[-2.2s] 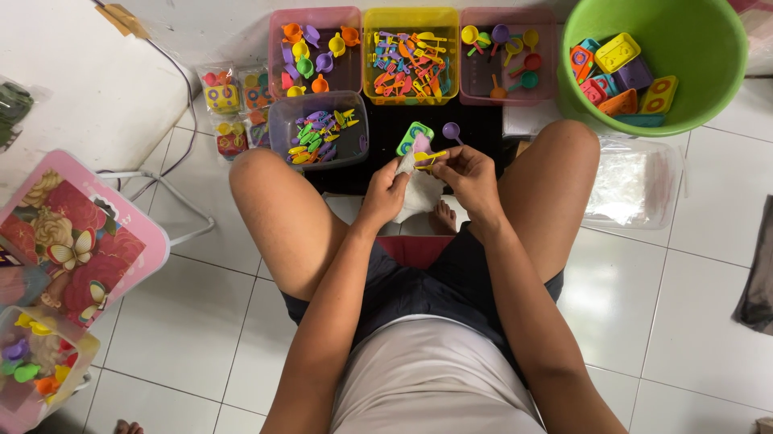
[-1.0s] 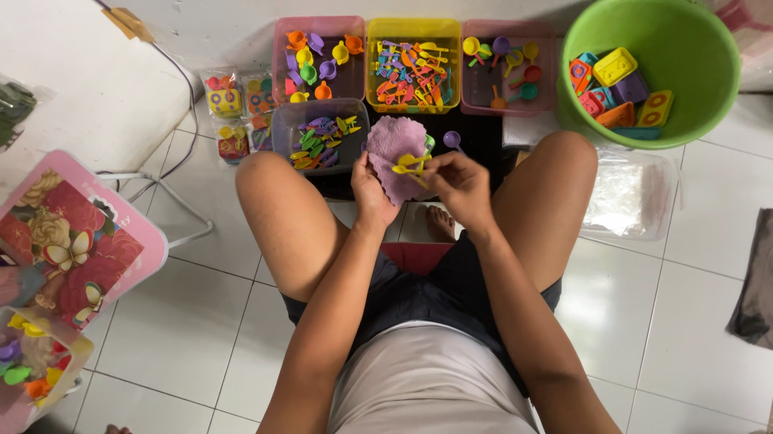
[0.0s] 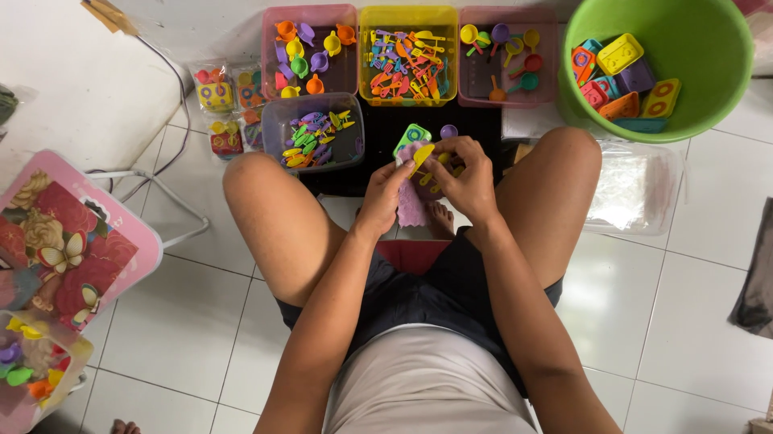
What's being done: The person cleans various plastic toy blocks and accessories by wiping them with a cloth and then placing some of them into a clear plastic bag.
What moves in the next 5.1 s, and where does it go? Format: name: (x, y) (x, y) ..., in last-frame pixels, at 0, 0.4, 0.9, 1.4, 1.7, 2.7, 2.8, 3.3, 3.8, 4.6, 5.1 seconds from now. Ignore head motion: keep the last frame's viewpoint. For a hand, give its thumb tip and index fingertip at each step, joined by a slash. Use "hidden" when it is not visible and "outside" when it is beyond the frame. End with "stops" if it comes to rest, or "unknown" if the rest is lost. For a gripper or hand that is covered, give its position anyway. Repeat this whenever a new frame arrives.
pink and white cloth: (411, 193) (411, 194) (408, 205) (411, 203) (407, 199) (406, 189) (406, 188) (406, 193) (379, 167) (350, 93) (314, 92)
yellow toy utensil set: (429, 166) (432, 168) (436, 169) (430, 168) (425, 164) (422, 156) (422, 157) (421, 158) (450, 127) (441, 138) (437, 143)
left hand: (420, 159)/(425, 161) (423, 162)/(427, 166) (421, 172)/(419, 169) (438, 185)/(428, 166) (428, 174)/(419, 163) (437, 175)/(422, 164) (430, 176)/(417, 167) (437, 181)/(424, 169) (365, 136)/(368, 139) (321, 89)/(334, 66) (287, 108)/(315, 88)
right hand: (428, 161)/(435, 151) (426, 158)/(432, 155) (425, 164)/(429, 163) (425, 165)/(426, 166) (427, 162)/(425, 155) (434, 159)/(435, 149) (432, 160)/(434, 151) (433, 159)/(435, 150) (463, 125)/(471, 112) (363, 130)/(375, 91) (335, 137)/(342, 127)

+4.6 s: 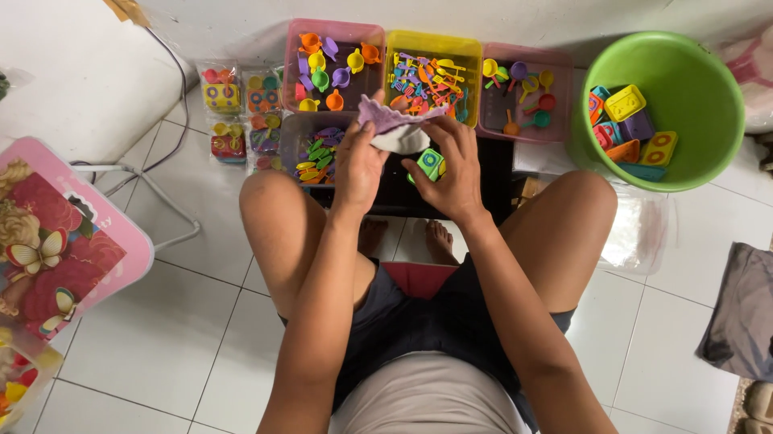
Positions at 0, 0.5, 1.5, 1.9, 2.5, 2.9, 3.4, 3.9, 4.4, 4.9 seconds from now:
pink and white cloth: (397, 124) (353, 116) (323, 168) (339, 154) (417, 189) (426, 195) (417, 186) (418, 189) (425, 180) (430, 183)
purple toy cup: (306, 82) (306, 82) (305, 79) (348, 61) (445, 160) (448, 165) (438, 169) (435, 172) (445, 164) (459, 154)
left hand: (372, 119)/(386, 97) (324, 129)/(350, 110) (320, 140)/(339, 139) (338, 127)/(355, 131) (366, 156)/(416, 161) (427, 160)/(431, 162) (421, 155)/(416, 158) (421, 156)/(418, 158) (415, 155)/(417, 159) (404, 143)/(424, 156)
right hand: (402, 159)/(422, 125) (372, 163)/(381, 155) (310, 94)/(313, 95) (359, 81)/(362, 82) (443, 170)/(454, 151) (441, 174)/(453, 151) (433, 182)/(439, 154) (428, 182)/(434, 159) (441, 169)/(449, 149) (457, 165)/(463, 142)

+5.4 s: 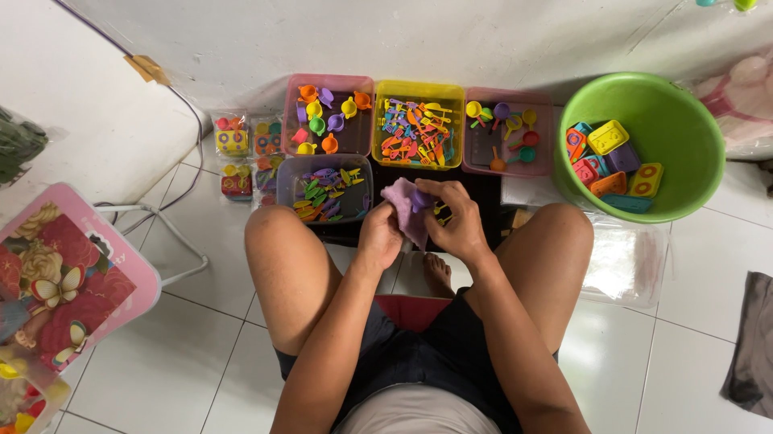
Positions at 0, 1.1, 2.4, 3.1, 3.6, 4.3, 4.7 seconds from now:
pink and white cloth: (406, 211) (405, 219) (412, 222) (418, 221) (436, 212) (426, 182) (417, 202)
purple toy cup: (422, 199) (419, 200) (419, 202) (420, 193) (435, 194) (419, 195) (405, 207)
left hand: (401, 204)/(405, 207) (409, 190)/(417, 206) (410, 192)/(411, 205) (408, 190)/(412, 207) (415, 200)/(411, 180) (424, 203)/(419, 182) (403, 192)/(408, 214)
right hand: (428, 210)/(416, 186) (414, 211)/(418, 182) (418, 216)/(416, 187) (415, 204)/(421, 180) (421, 205)/(433, 203) (415, 222)/(418, 204) (413, 225)/(414, 210)

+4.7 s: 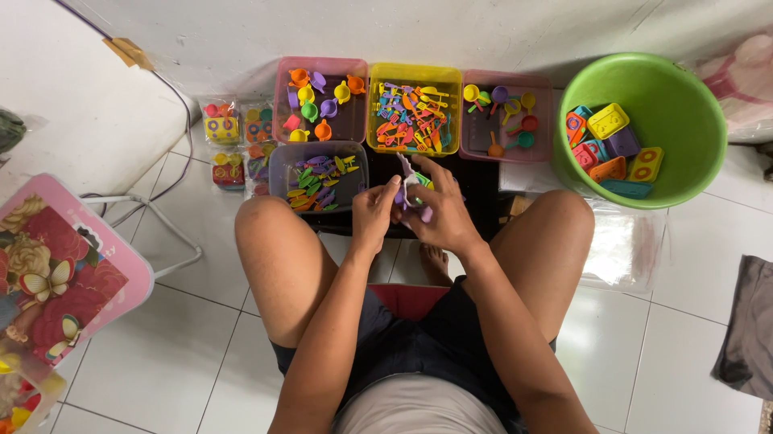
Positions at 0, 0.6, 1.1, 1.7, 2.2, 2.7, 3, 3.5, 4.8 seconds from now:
pink and white cloth: (412, 190) (420, 197) (420, 209) (421, 200) (420, 184) (418, 194) (412, 207) (415, 211) (421, 201)
purple toy cup: (400, 195) (402, 182) (408, 189) (404, 180) (411, 183) (407, 186) (402, 183) (404, 184) hidden
left hand: (398, 181)/(403, 203) (398, 175)/(400, 172) (406, 182)/(410, 190) (402, 181)/(405, 180) (419, 195)/(419, 191) (418, 193)/(421, 189) (409, 194)/(413, 190) (413, 194)/(414, 190) (422, 202)/(427, 196)
right hand: (409, 214)/(409, 199) (436, 191)/(420, 184) (428, 191)/(423, 181) (444, 176)/(436, 170) (424, 185)/(424, 177) (422, 184)/(422, 178) (415, 190)/(411, 178) (418, 186)/(418, 170) (428, 180)/(423, 182)

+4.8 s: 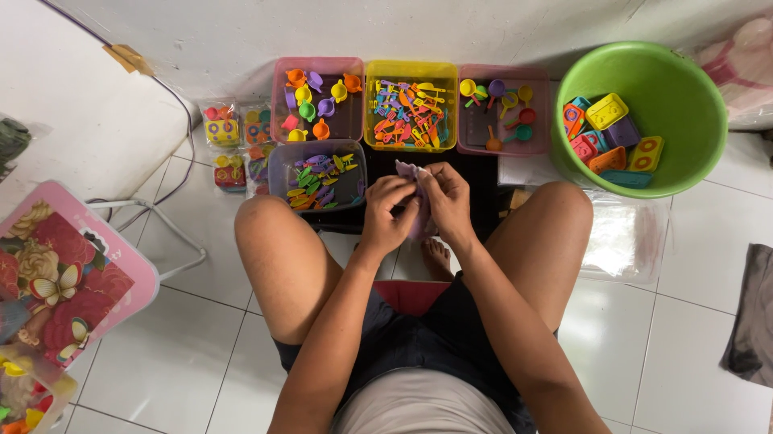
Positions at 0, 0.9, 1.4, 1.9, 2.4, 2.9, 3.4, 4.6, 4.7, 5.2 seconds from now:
pink and white cloth: (418, 195) (415, 201) (403, 165) (395, 167) (402, 186) (413, 182) (409, 208) (391, 189) (391, 196) (399, 211)
purple toy cup: hidden hidden (397, 178) (388, 175) (392, 176) (405, 182) (405, 180) (382, 193) (382, 193) (393, 189)
left hand: (418, 196)/(423, 189) (418, 193)/(419, 188) (403, 182)/(406, 175) (396, 181)/(398, 177) (399, 176)/(389, 172) (406, 178)/(401, 169) (409, 183)/(410, 164) (389, 166)/(389, 193) (390, 170)/(388, 195) (395, 169)/(398, 179)
right hand: (424, 174)/(419, 175) (423, 173)/(415, 172) (404, 182)/(406, 168) (404, 186)/(402, 170) (406, 186)/(405, 173) (422, 178)/(418, 173) (416, 197)/(406, 195) (404, 211)/(383, 189) (402, 215)/(380, 197) (403, 213)/(396, 195)

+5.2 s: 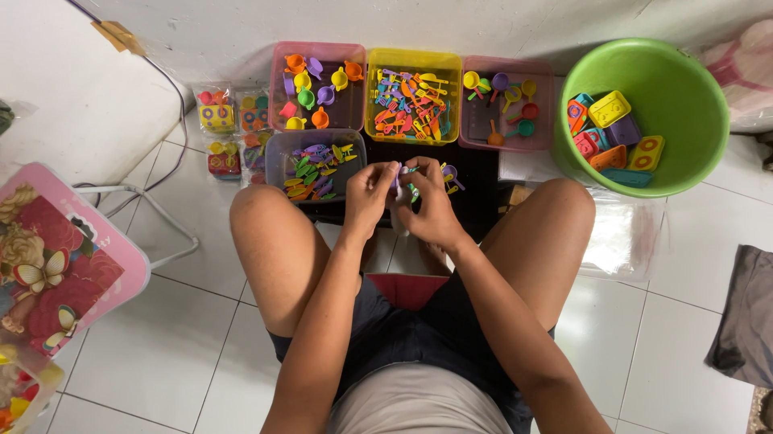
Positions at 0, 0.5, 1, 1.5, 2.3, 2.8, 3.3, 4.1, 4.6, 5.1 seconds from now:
pink and white cloth: (400, 205) (410, 182) (413, 190) (413, 180) (419, 177) (413, 197) (462, 135) (440, 167) (421, 173) (251, 154)
purple toy cup: (395, 182) (397, 166) (401, 161) (407, 163) (400, 168) (403, 167) (391, 168) (388, 166) stops
left hand: (397, 161)/(400, 172) (403, 172)/(400, 154) (401, 169)/(393, 147) (406, 173)/(397, 151) (406, 182)/(395, 155) (403, 172)/(401, 151) (397, 175)/(389, 155) (399, 162)/(409, 152) (397, 172)/(400, 176) (260, 164)/(232, 155)
right hand: (404, 207)/(397, 188) (406, 198)/(401, 166) (427, 168)/(420, 160) (420, 170)/(412, 155) (429, 169)/(417, 182) (421, 174)/(409, 181) (493, 144)/(481, 140) (468, 170)/(479, 162) (440, 137)/(454, 124) (314, 180)/(311, 171)

